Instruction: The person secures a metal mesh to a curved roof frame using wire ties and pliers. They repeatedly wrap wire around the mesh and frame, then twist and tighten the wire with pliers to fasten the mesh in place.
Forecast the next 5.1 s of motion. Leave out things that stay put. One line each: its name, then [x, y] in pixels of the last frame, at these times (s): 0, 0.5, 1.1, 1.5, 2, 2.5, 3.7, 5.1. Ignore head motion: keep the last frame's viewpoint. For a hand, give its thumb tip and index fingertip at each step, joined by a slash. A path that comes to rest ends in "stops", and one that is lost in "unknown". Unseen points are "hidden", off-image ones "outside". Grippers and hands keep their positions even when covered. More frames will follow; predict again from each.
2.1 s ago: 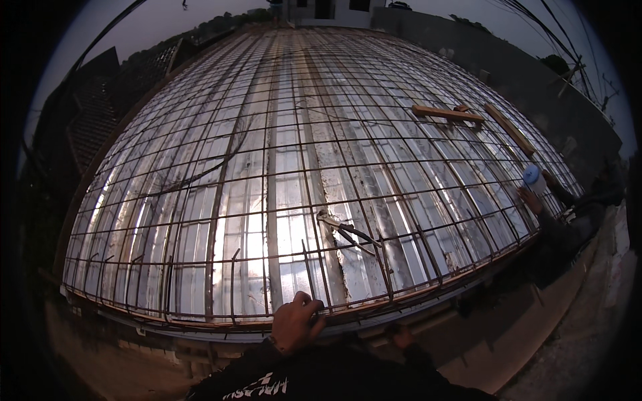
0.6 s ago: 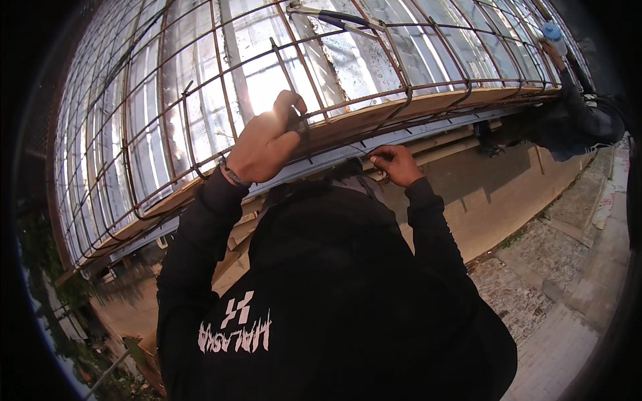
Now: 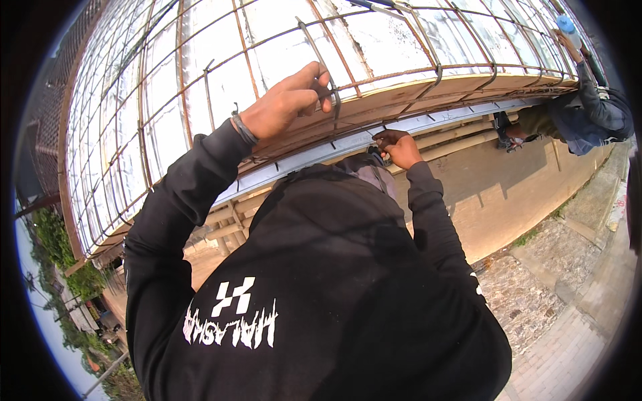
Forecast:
blue-handled pliers: [373, 3] [373, 3] [373, 3] [373, 3] [373, 3] [373, 3] [373, 3] [428, 191]
bunch of thin tie wire: hidden hidden hidden [349, 171] [344, 173] [342, 177] [344, 167] [372, 176]
left hand: [315, 95]/[331, 86] [317, 158]/[320, 151] [318, 140]/[330, 152] [339, 141]/[350, 146] [333, 147]/[338, 154] [330, 158]/[335, 158] [334, 143]/[343, 145] [365, 173]/[362, 184]
right hand: [380, 143]/[376, 140] [357, 137]/[356, 134] [357, 139]/[354, 136] [348, 161]/[347, 166] [344, 152]/[343, 152] [343, 149]/[339, 142] [343, 153]/[338, 153] [414, 197]/[406, 208]

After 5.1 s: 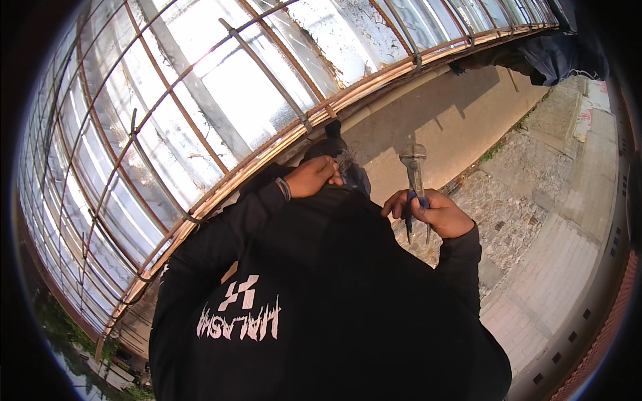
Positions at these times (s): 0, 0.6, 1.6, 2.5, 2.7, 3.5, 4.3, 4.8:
blue-handled pliers: [415, 188] [354, 160] [340, 158] [331, 169] [331, 169] [340, 163] [340, 145] [336, 165]
bunch of thin tie wire: [345, 164] [338, 171] [332, 174] [334, 183] [342, 186] [360, 153] hidden hidden
left hand: [337, 164]/[337, 174] [330, 172]/[327, 176] [332, 172]/[332, 170] [334, 145]/[338, 160] [331, 138]/[330, 155] [336, 133]/[337, 149] [331, 120]/[331, 137] [338, 137]/[328, 157]
right hand: [404, 200]/[395, 206] [355, 179]/[347, 169] [347, 172]/[336, 162] [349, 203]/[338, 186] [365, 197]/[339, 192] [365, 195]/[353, 184] [364, 156]/[368, 144] [353, 195]/[347, 192]

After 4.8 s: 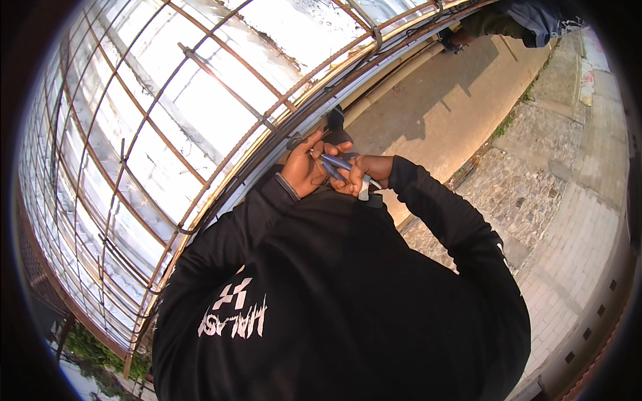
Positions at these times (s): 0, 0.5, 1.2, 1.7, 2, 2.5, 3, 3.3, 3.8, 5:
blue-handled pliers: [326, 160] [328, 160] [335, 155] [336, 139] [337, 155] [328, 161] [330, 158] [341, 155] [377, 166] [360, 151]
bunch of thin tie wire: hidden hidden [334, 187] [348, 167] [348, 148] [348, 150] [347, 150] [339, 150] [353, 152] [172, 193]
left hand: [324, 131]/[316, 153] [325, 129]/[318, 151] [329, 126]/[333, 141] [329, 119]/[343, 123] [323, 124]/[332, 137] [326, 131]/[320, 148] [330, 133]/[339, 150] [329, 141]/[336, 159] [331, 152]/[332, 157] [123, 247]/[144, 247]
right hand: [347, 188]/[342, 187] [349, 196]/[358, 159] [349, 175]/[352, 166] [359, 144]/[348, 131] [365, 179]/[355, 175] [329, 189]/[335, 184] [321, 180]/[332, 171] [346, 169]/[354, 180] [397, 204]/[350, 179] [353, 154]/[349, 162]

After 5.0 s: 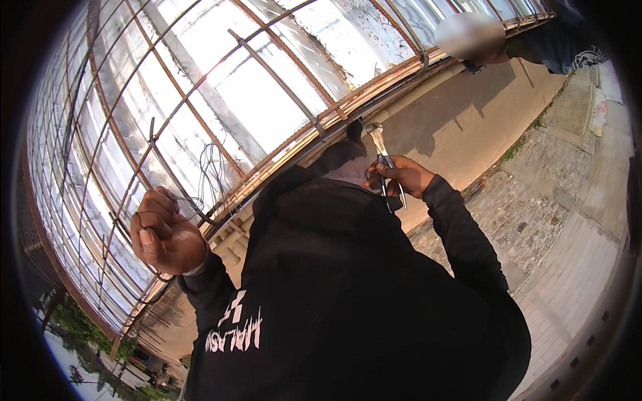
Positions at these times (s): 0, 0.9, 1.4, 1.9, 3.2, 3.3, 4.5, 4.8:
blue-handled pliers: [384, 162] [367, 155] [364, 163] [359, 157] [361, 164] [361, 164] outside outside
bunch of thin tie wire: [207, 180] [237, 179] [251, 242] [336, 216] [348, 187] [348, 187] [341, 195] [300, 181]
left hand: [147, 231]/[168, 232] [197, 196]/[204, 197] [245, 284]/[228, 280] [333, 198]/[313, 212] [344, 169]/[334, 188] [342, 169]/[334, 186] [308, 231]/[279, 214] [225, 200]/[257, 202]
right hand: [378, 165]/[372, 172] [373, 172]/[362, 163] [374, 178]/[362, 179] [362, 172]/[362, 154] [373, 187]/[367, 173] [371, 184]/[367, 169] outside outside

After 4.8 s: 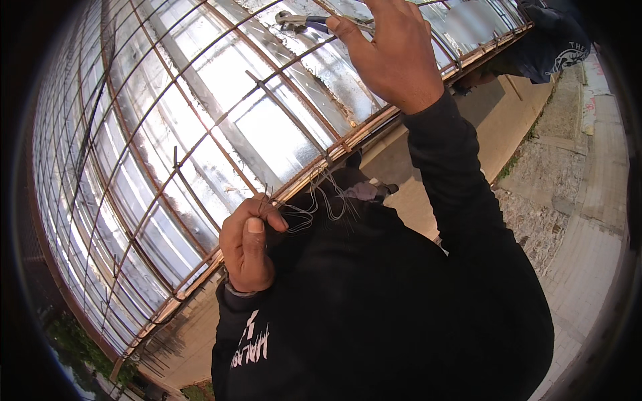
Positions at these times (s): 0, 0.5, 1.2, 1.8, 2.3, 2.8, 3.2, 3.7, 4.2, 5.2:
bunch of thin tie wire: [316, 203] [319, 203] [355, 200] [342, 163] hidden hidden hidden hidden hidden hidden
left hand: [255, 217]/[279, 221] [312, 205]/[311, 216] [343, 230]/[347, 206] [326, 204]/[317, 187] [334, 210]/[316, 214] [336, 202]/[326, 207] [338, 202]/[334, 206] [319, 200]/[326, 191] [295, 194]/[307, 193] [294, 208]/[287, 183]
right hand: [341, 26]/[352, 5] [315, 225]/[310, 160] [377, 203]/[370, 199] [367, 168]/[364, 164] [377, 148]/[373, 147] [376, 149]/[367, 144] [370, 146]/[372, 145] [360, 153]/[357, 151] [339, 165]/[334, 164] [325, 171]/[322, 165]

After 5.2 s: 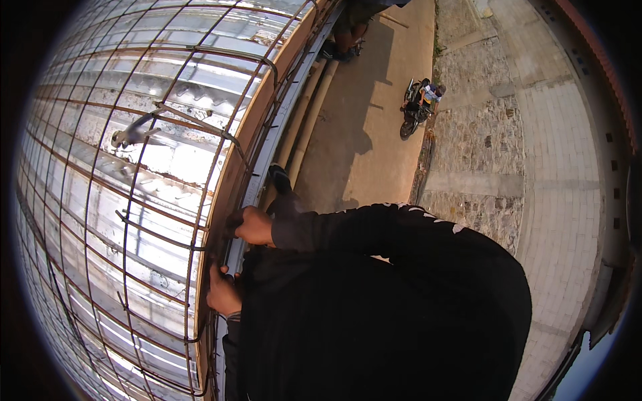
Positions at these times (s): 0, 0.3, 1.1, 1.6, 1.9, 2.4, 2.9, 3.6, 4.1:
bunch of thin tie wire: hidden hidden [235, 240] [244, 251] [250, 253] [247, 248] [248, 257] [243, 248] [237, 238]
left hand: [233, 276]/[214, 261] [225, 270]/[225, 264] [216, 248]/[225, 251] [224, 243]/[231, 244] [230, 243]/[235, 243] [233, 253]/[238, 248] [247, 254]/[250, 243] [248, 271]/[257, 248] [230, 244]/[247, 232]
right hand: [235, 232]/[231, 227] [238, 233]/[235, 230] [244, 227]/[246, 226] [260, 259]/[265, 258] [246, 244]/[244, 233] [235, 236]/[242, 236] [252, 257]/[243, 252] [230, 236]/[237, 246] [239, 226]/[243, 242]

